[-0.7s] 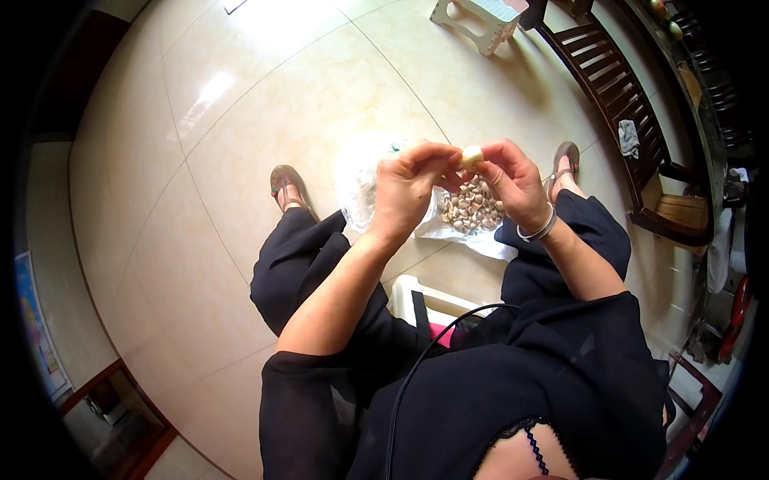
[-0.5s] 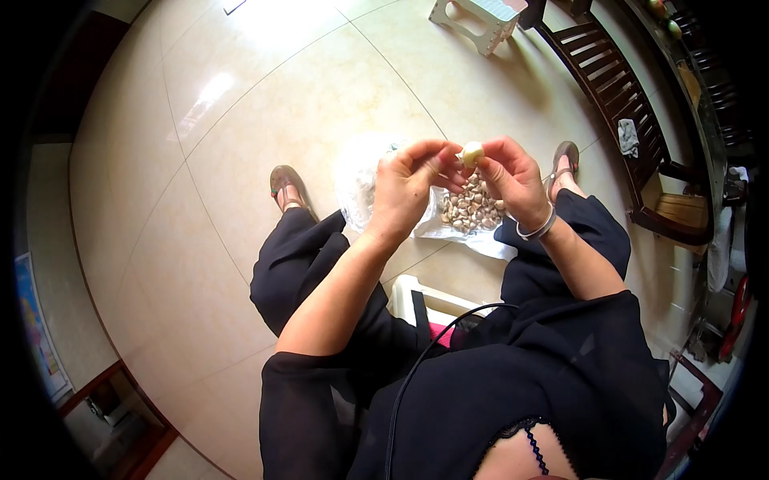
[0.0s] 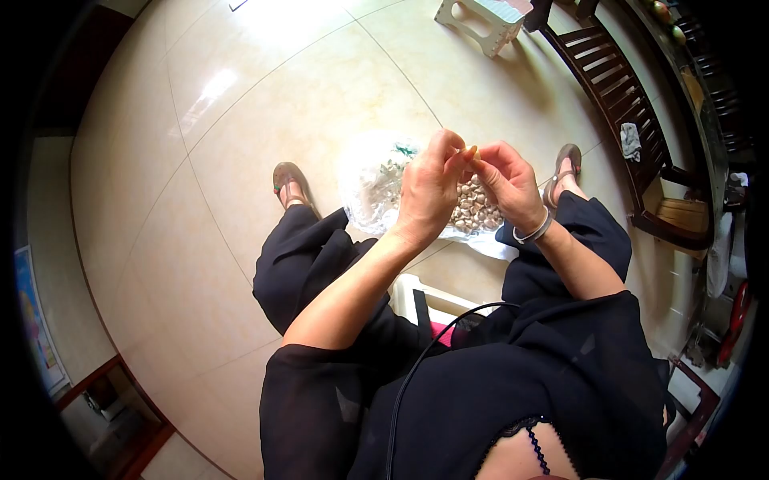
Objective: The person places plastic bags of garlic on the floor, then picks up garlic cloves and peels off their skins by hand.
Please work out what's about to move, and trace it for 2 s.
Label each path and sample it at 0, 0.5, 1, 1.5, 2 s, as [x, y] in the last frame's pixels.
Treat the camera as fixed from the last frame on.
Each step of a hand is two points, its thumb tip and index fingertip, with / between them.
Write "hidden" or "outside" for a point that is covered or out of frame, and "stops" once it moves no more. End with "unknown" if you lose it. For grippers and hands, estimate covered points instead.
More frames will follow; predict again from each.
left hand: [467, 152]/[461, 150] [455, 148]/[450, 152] [457, 164]/[463, 161] [450, 164]/[453, 162] [436, 154]/[442, 153]

